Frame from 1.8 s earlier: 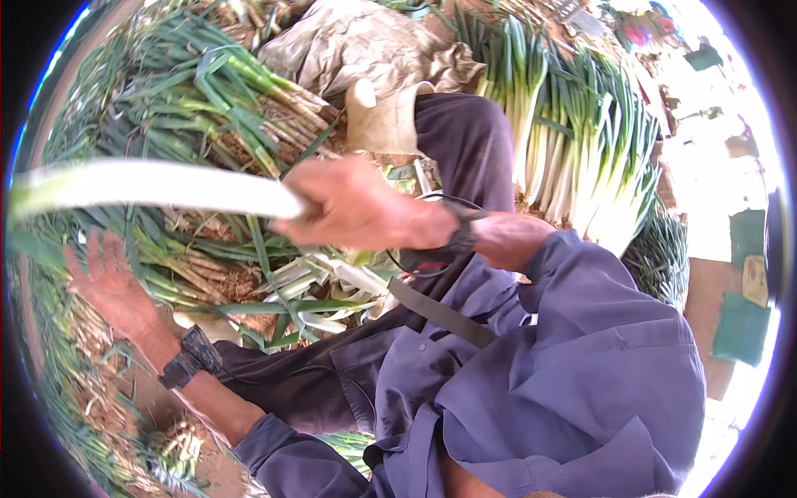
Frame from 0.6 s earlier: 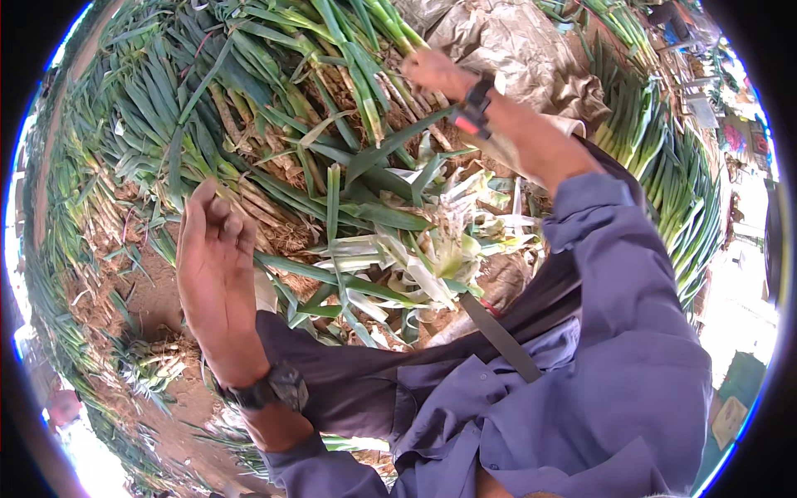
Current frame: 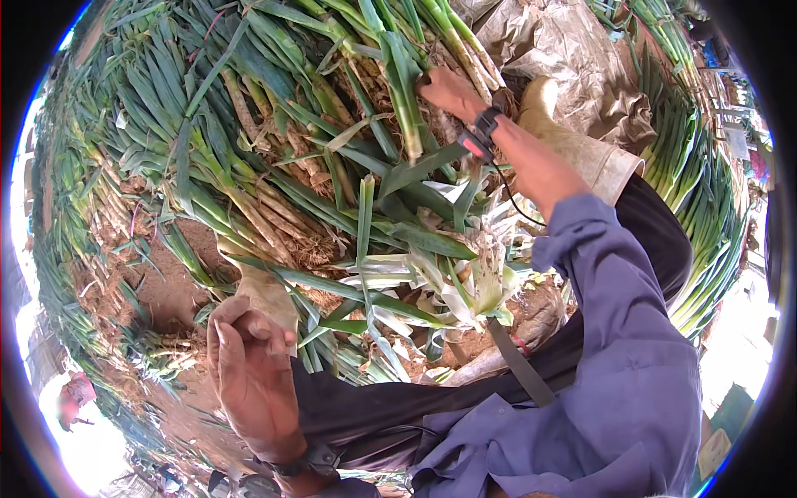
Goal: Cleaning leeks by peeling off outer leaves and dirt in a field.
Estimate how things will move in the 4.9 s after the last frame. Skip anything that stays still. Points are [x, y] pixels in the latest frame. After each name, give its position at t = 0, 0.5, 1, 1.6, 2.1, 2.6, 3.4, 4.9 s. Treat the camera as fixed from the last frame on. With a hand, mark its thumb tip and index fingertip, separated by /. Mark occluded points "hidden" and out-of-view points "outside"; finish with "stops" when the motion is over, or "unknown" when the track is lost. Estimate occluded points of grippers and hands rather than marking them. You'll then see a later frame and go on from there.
slender leek with roots: [421, 77] [379, 195] [247, 286] [225, 289] [244, 286] [237, 304] [239, 261] [226, 271]
left hand: [212, 328]/[238, 300] [243, 273]/[260, 252] [184, 220]/[212, 195] [179, 258]/[164, 239] [176, 252]/[193, 235] [160, 252]/[154, 237] [157, 256]/[159, 229] [131, 265]/[128, 262]
right hand: [421, 87]/[431, 90] [371, 190]/[377, 207] [300, 382]/[334, 366] [255, 311]/[220, 295] [217, 300]/[222, 270] [231, 333]/[241, 319] [306, 285]/[319, 264] [413, 269]/[418, 259]

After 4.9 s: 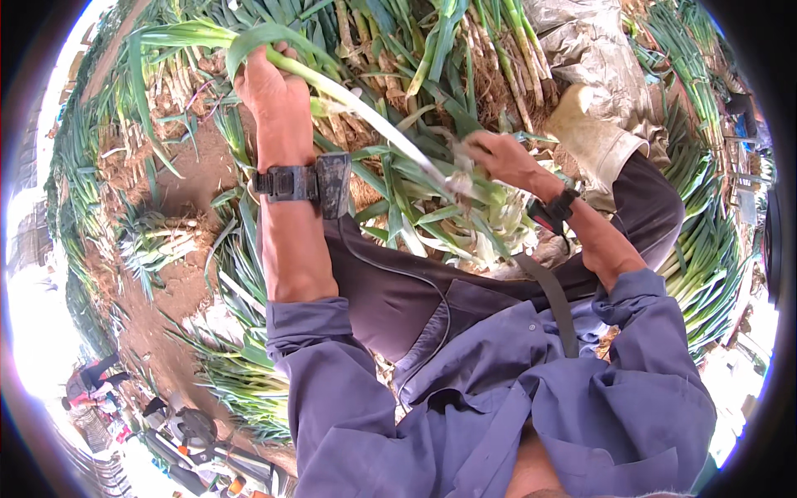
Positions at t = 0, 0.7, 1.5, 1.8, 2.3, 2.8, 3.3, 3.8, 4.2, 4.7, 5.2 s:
slender leek with roots: [326, 85] [363, 69] [355, 77] [356, 78] [351, 74] [331, 88] [344, 72] [336, 81] [330, 86] [318, 81] [300, 81]
left hand: [259, 37]/[250, 41] [328, 32]/[330, 23] [308, 20]/[307, 12] [309, 22]/[315, 18] [306, 27]/[295, 30] [257, 32]/[259, 35] [276, 29]/[287, 26] [268, 34]/[281, 29] [245, 40]/[257, 35] [249, 58]/[258, 58] [267, 43]/[276, 43]
right hand: [466, 156]/[469, 156] [402, 95]/[394, 83] [433, 78]/[440, 84] [403, 88]/[403, 82] [387, 92]/[384, 81] [458, 170]/[461, 173] [401, 117]/[404, 101] [403, 150]/[404, 140] [459, 160]/[467, 157] [453, 175]/[453, 174] [532, 128]/[531, 92]

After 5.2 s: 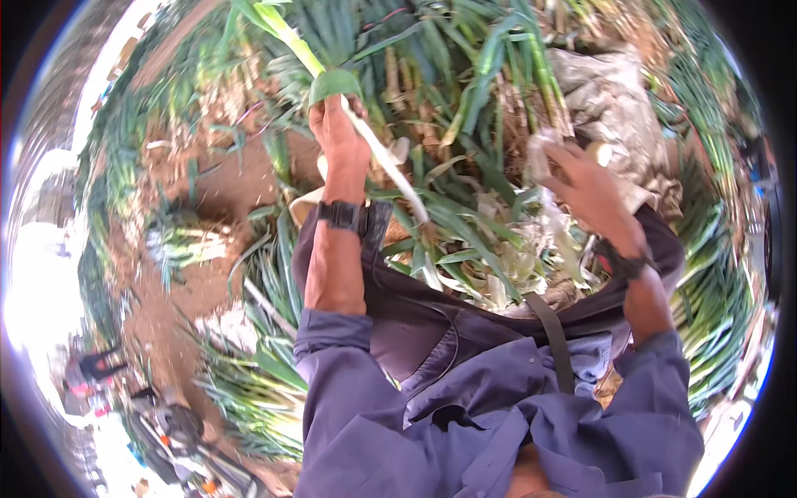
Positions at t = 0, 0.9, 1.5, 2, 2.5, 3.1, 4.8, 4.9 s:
slender leek with roots: [355, 118] [471, 96] [482, 96] [401, 124] [422, 130] [248, 175] hidden hidden
left hand: [332, 80]/[338, 81] [477, 115]/[466, 95] [479, 113]/[479, 103] [340, 78]/[365, 62] [364, 68]/[395, 56] [181, 196]/[192, 190] [386, 118]/[402, 117] [393, 119]/[410, 118]
right hand: [546, 180]/[548, 148] [538, 30]/[567, 21] [528, 33]/[516, 38] [486, 163]/[470, 183] [462, 145]/[467, 116] [478, 160]/[467, 170] [497, 146]/[503, 133] [496, 150]/[501, 139]

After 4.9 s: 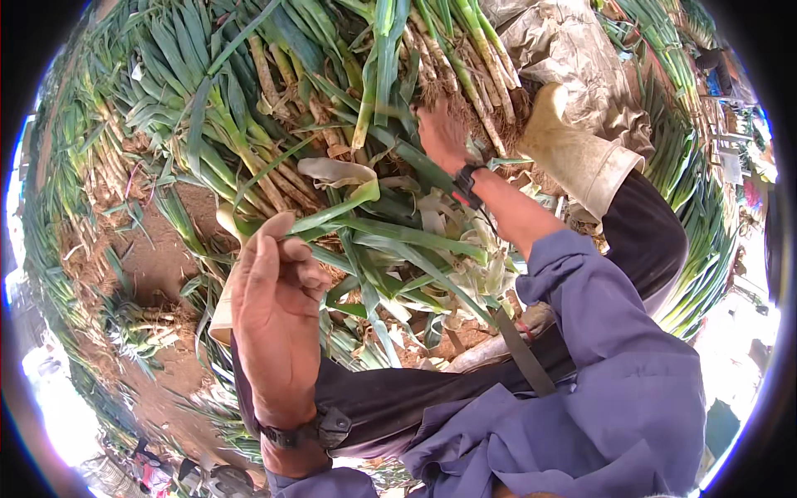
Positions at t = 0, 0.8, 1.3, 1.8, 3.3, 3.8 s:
thick rootless leek: [375, 68] [404, 59] [399, 377] [294, 286] [248, 272] [222, 295]
left hand: [247, 243]/[273, 215] [262, 246]/[285, 220] [314, 157]/[337, 152] [219, 153]/[225, 116] [186, 171]/[153, 159] [162, 174]/[142, 162]
right hand: [417, 130]/[420, 114] [389, 133]/[390, 132] [412, 265]/[379, 279] [339, 211]/[345, 197] [413, 297]/[405, 295] [337, 264]/[325, 235]

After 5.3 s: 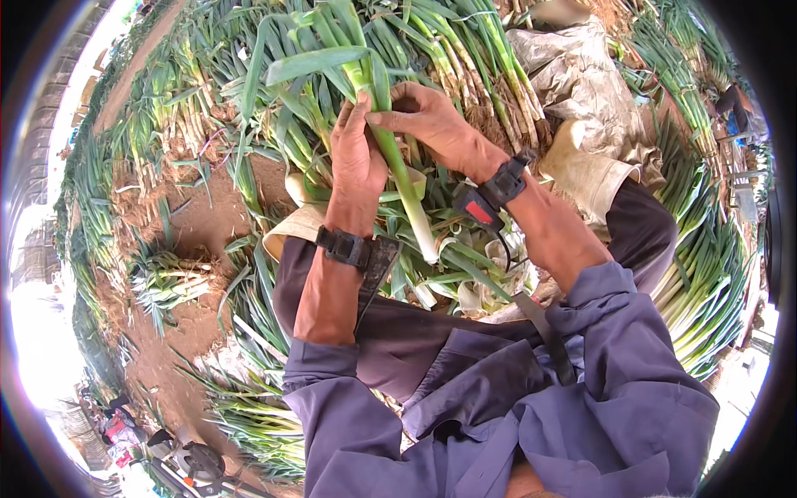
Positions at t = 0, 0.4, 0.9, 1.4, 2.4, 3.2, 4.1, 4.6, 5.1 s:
thick rootless leek: [380, 127] [390, 150] [342, 147] [361, 141] [278, 128] [347, 138] [159, 306] [219, 373] hidden
left hand: [359, 94]/[367, 88] [364, 100]/[348, 96] [298, 118]/[293, 109] [332, 102]/[331, 98] [229, 104]/[227, 99] [328, 100]/[323, 100] [169, 302]/[165, 297] [216, 346]/[215, 339] [335, 115]/[348, 114]
right hand: [376, 119]/[377, 105] [381, 132]/[389, 127] [483, 210]/[486, 206] [383, 159]/[382, 154] [477, 232]/[475, 225] [443, 116]/[455, 127] [396, 164]/[393, 161] [512, 174]/[503, 167] [473, 133]/[477, 132]

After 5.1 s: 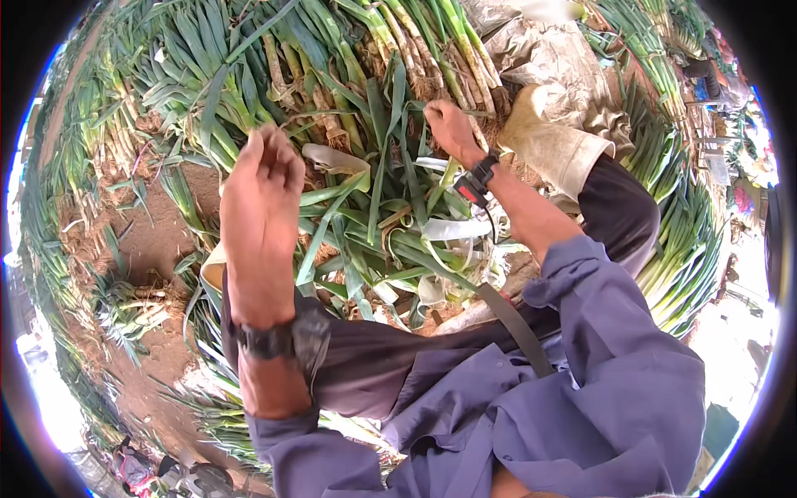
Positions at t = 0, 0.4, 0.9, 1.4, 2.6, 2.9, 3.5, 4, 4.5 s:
thick leek with muddy stalk and roots: [405, 52] [405, 52] [409, 48] [431, 36] [265, 130] [311, 122] [322, 114] [283, 130] [246, 162]
left hand: [251, 124]/[269, 117] [268, 157]/[288, 146] [324, 126]/[341, 120] [313, 72]/[330, 74] [175, 90]/[176, 72] [247, 80]/[250, 64] [258, 74]/[281, 56] [234, 78]/[213, 75] [158, 148]/[171, 126]
right hand: [431, 107]/[435, 105] [434, 62]/[444, 64] [416, 103]/[425, 111] [437, 107]/[441, 104] [442, 231]/[439, 226] [339, 161]/[328, 105] [300, 106]/[305, 86] [353, 106]/[355, 100] [397, 186]/[397, 168]

